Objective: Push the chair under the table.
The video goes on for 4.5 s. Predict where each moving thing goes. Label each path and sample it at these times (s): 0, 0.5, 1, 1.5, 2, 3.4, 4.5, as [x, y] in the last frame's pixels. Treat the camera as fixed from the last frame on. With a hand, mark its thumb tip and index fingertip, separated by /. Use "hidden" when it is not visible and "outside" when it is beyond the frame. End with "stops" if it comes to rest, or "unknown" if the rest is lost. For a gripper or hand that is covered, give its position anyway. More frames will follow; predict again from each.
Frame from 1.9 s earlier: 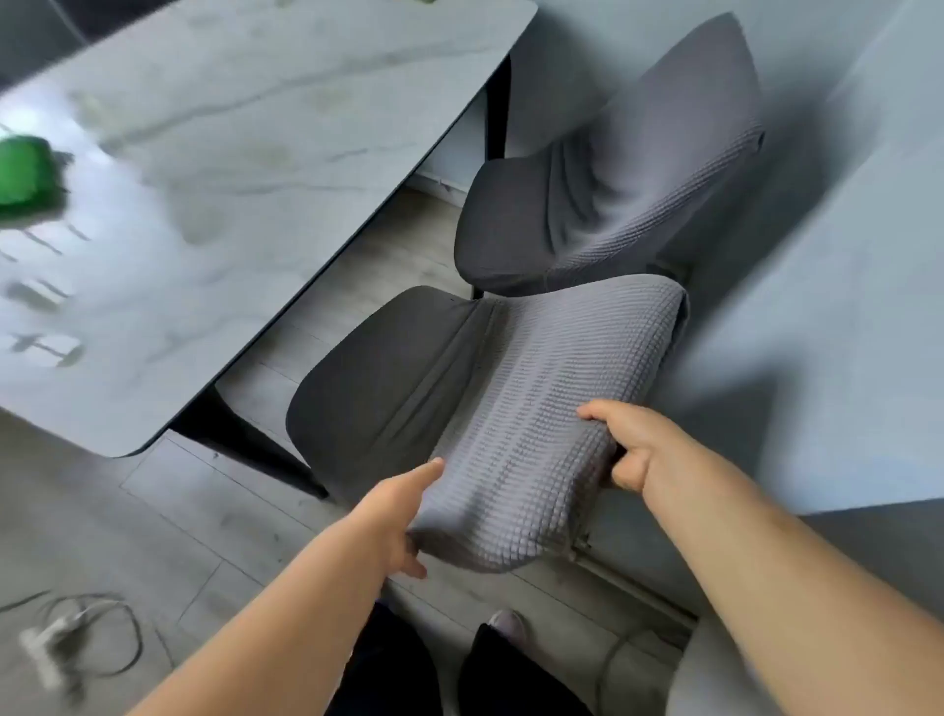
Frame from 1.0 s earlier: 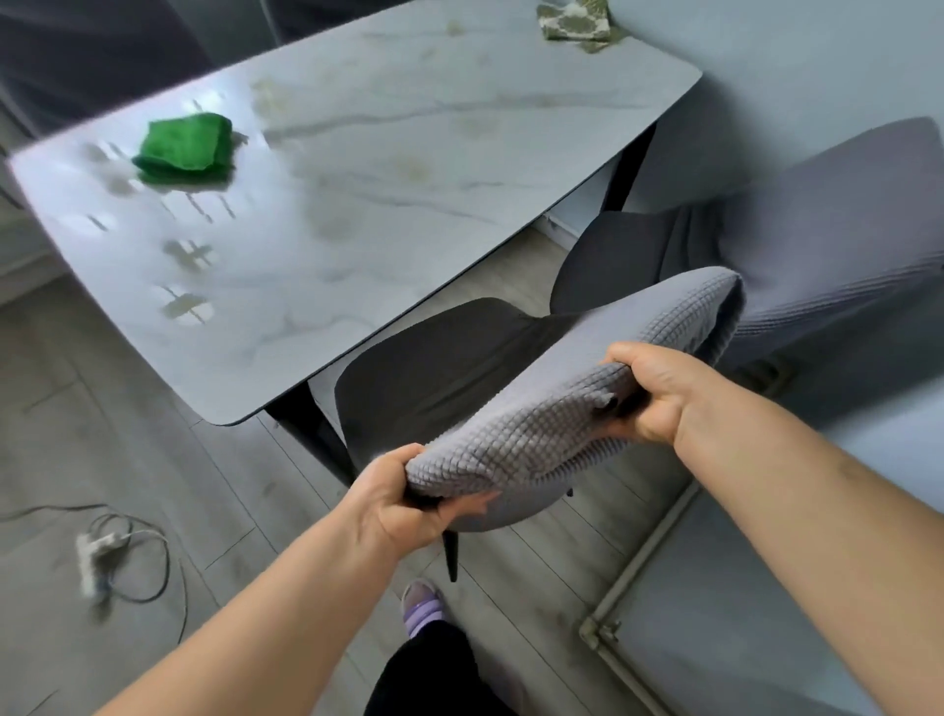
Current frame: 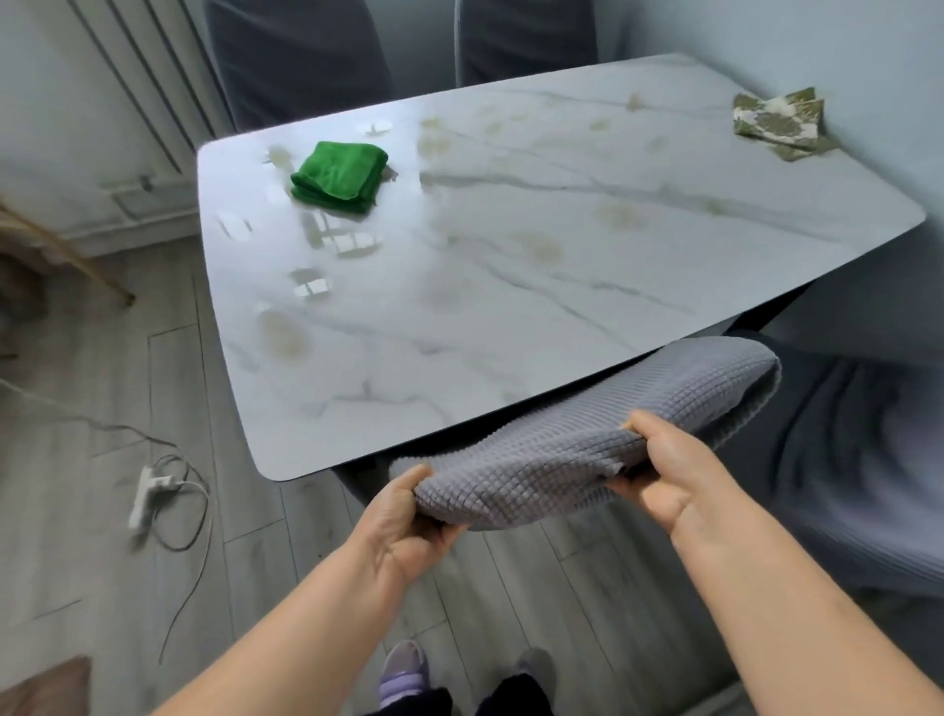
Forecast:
gray fabric-covered chair: [575, 443] [569, 441] [560, 445] [611, 402] stops
gray fabric-covered chair: [848, 458] [848, 458] [848, 458] [848, 458] [848, 458] [887, 380] [875, 348]
left hand: [449, 467]/[465, 475] [447, 480]/[445, 479] [435, 474]/[437, 476] [518, 396]/[469, 373] [739, 354]/[698, 318] [860, 406]/[820, 424] [815, 340]/[814, 354]
right hand: [611, 435]/[620, 433] [589, 440]/[594, 440] [570, 449]/[571, 448] [647, 418]/[646, 421] [917, 417]/outside outside outside

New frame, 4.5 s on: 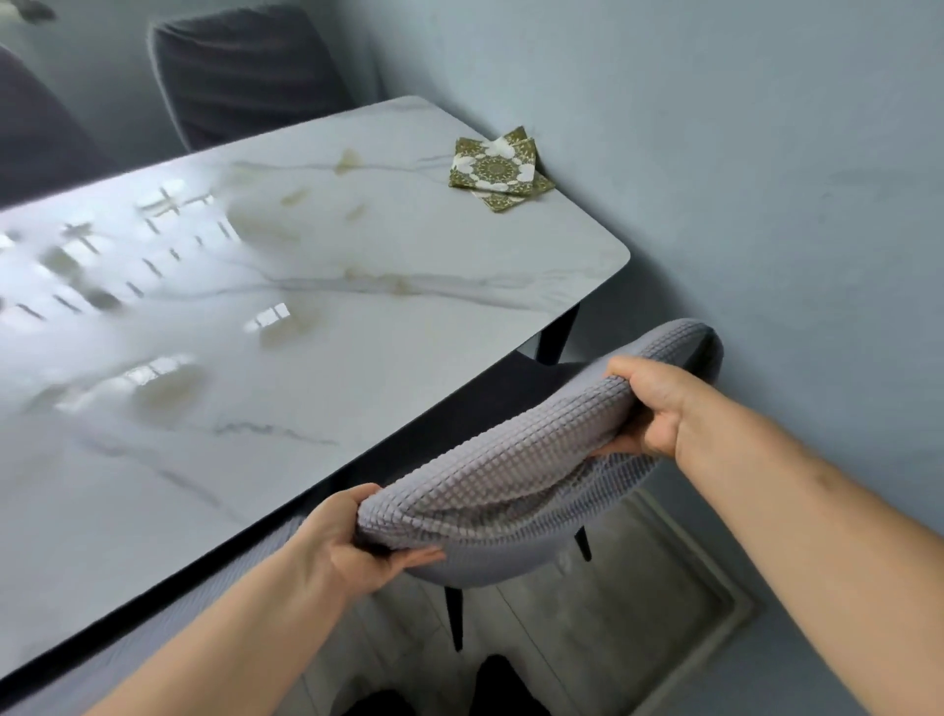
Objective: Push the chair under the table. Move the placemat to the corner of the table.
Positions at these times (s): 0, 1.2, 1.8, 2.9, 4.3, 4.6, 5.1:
gray fabric-covered chair: [531, 458] [523, 403] [520, 412] [389, 382] hidden hidden hidden
folded green cloth: outside outside outside outside [54, 386] [72, 392] [72, 392]
left hand: [404, 499]/[427, 503] [399, 457]/[417, 453] [398, 448]/[381, 460] [45, 397]/[20, 395] [89, 420]/[76, 402] outside outside
right hand: [592, 382]/[595, 391] [560, 362]/[564, 363] [546, 353]/[550, 362] [188, 384]/[192, 359] [106, 399]/[120, 380] [13, 446]/[14, 424] outside

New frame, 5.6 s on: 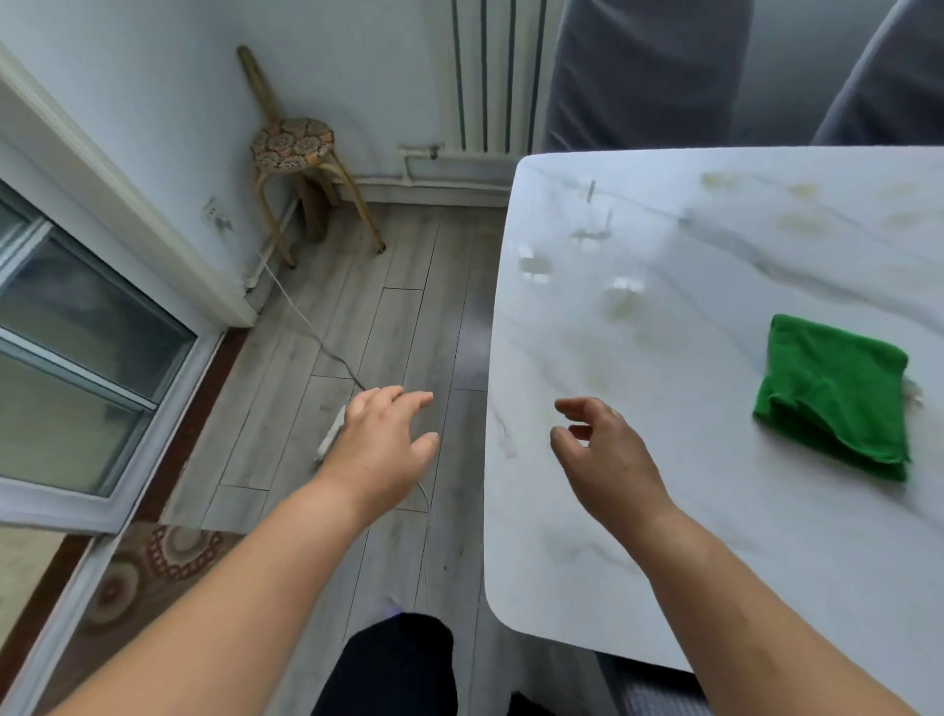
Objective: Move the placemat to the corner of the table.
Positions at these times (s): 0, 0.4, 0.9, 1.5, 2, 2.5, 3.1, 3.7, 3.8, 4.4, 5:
gray fabric-covered chair: [646, 74] [646, 74] [646, 74] [646, 74] [646, 74] [627, 78] [630, 101] [677, 107] [688, 109] [716, 152] [699, 174]
left hand: [433, 424]/[427, 383] [354, 285]/[360, 256] [386, 124]/[398, 96] outside outside outside outside outside outside [702, 40]/[708, 48] [676, 70]/[685, 76]
right hand: [561, 423]/[556, 400] [465, 312]/[472, 296] [493, 167]/[504, 163] [549, 29]/[553, 45] [580, 36]/[570, 75] [578, 56]/[562, 96] [580, 49]/[570, 59] [616, 39]/[623, 30] [622, 40]/[630, 32] [627, 115]/[629, 107] [603, 143]/[602, 137]

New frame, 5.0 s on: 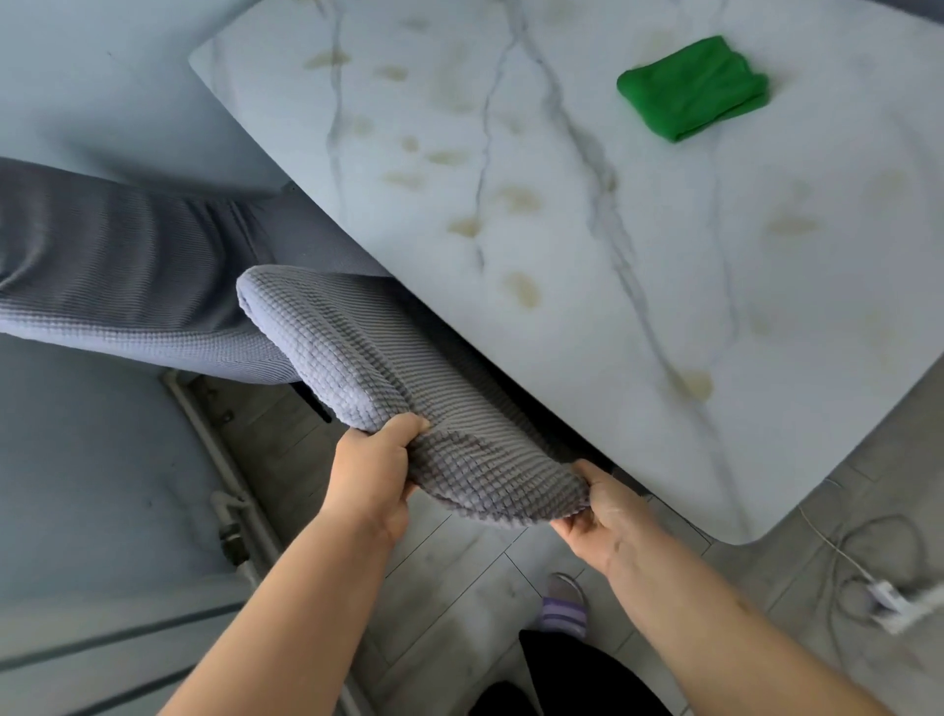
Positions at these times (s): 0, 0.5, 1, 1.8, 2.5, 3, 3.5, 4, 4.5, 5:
gray fabric-covered chair: [413, 391] [420, 410] [427, 400] [301, 274] stops
gray fabric-covered chair: [162, 266] [162, 266] [162, 266] [162, 266] [162, 266] [157, 260] [179, 257] [218, 221] [260, 225] [275, 228]
left hand: [425, 424]/[420, 409] [431, 457]/[424, 436] [430, 439]/[428, 435] [165, 330]/[163, 351] outside [5, 236]/[10, 244] [17, 207]/[27, 209] [58, 131]/[70, 132] [122, 131]/[130, 127] [147, 128]/[156, 126]
right hand: [550, 476]/[555, 479] [555, 487]/[555, 488] [554, 476]/[547, 479] [240, 339]/[270, 309] [86, 266]/[139, 287] [114, 310]/[125, 331] [125, 293]/[137, 316] [188, 245]/[183, 251] [286, 215]/[282, 217] [290, 235]/[287, 232]

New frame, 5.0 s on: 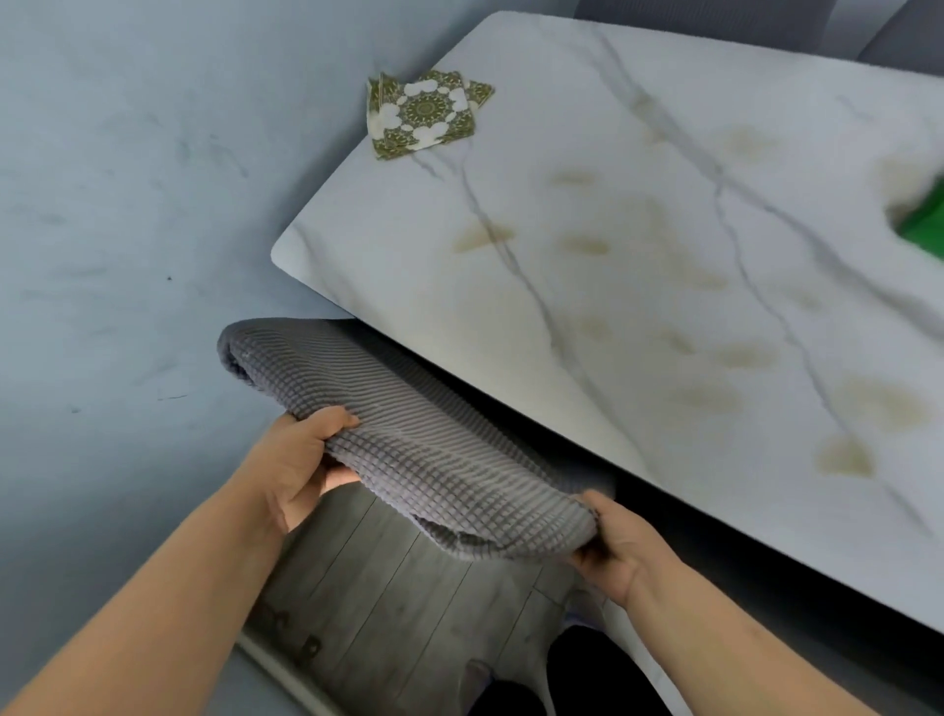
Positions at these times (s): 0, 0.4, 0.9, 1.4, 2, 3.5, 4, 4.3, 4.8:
gray fabric-covered chair: [826, 620] [826, 620] [826, 620] [826, 620] outside [814, 653] [796, 627] [785, 612] [750, 637]
left hand: [357, 423]/[357, 410] [365, 439]/[364, 426] [366, 429]/[315, 433] [654, 567]/[659, 487] outside [760, 645]/[749, 647] [780, 653]/[769, 658] [790, 628]/[751, 626] [745, 461]/[717, 442]
right hand: [560, 503]/[555, 500] [565, 494]/[561, 495] [647, 530]/[646, 530] outside outside outside outside outside outside

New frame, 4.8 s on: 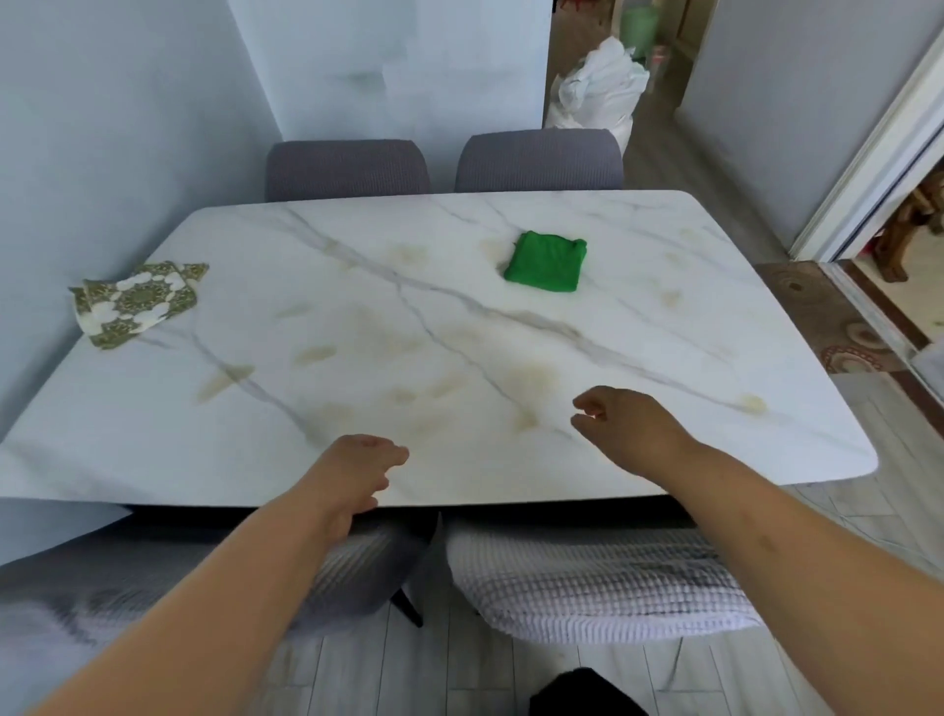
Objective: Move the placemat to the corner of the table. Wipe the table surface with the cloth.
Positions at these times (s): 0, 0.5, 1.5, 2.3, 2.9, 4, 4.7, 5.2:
folded green cloth: [546, 261] [546, 261] [381, 321] [305, 357] [271, 321] [266, 318] [265, 312] [154, 311]
green and white patterned placemats: [137, 301] [137, 301] [137, 301] [137, 301] [139, 294] [174, 286] [41, 286] outside
left hand: [409, 449]/[403, 447] [397, 368]/[397, 361] [275, 372]/[280, 364] [120, 349]/[104, 354] [116, 304]/[98, 322] [139, 284]/[129, 282] [8, 284]/outside outside
right hand: [574, 417]/[572, 406] [546, 297]/[547, 289] [329, 352]/[359, 349] [257, 355]/[299, 329] [224, 321]/[256, 295] [219, 315]/[253, 294] [217, 312]/[248, 288] [111, 318]/[124, 297]

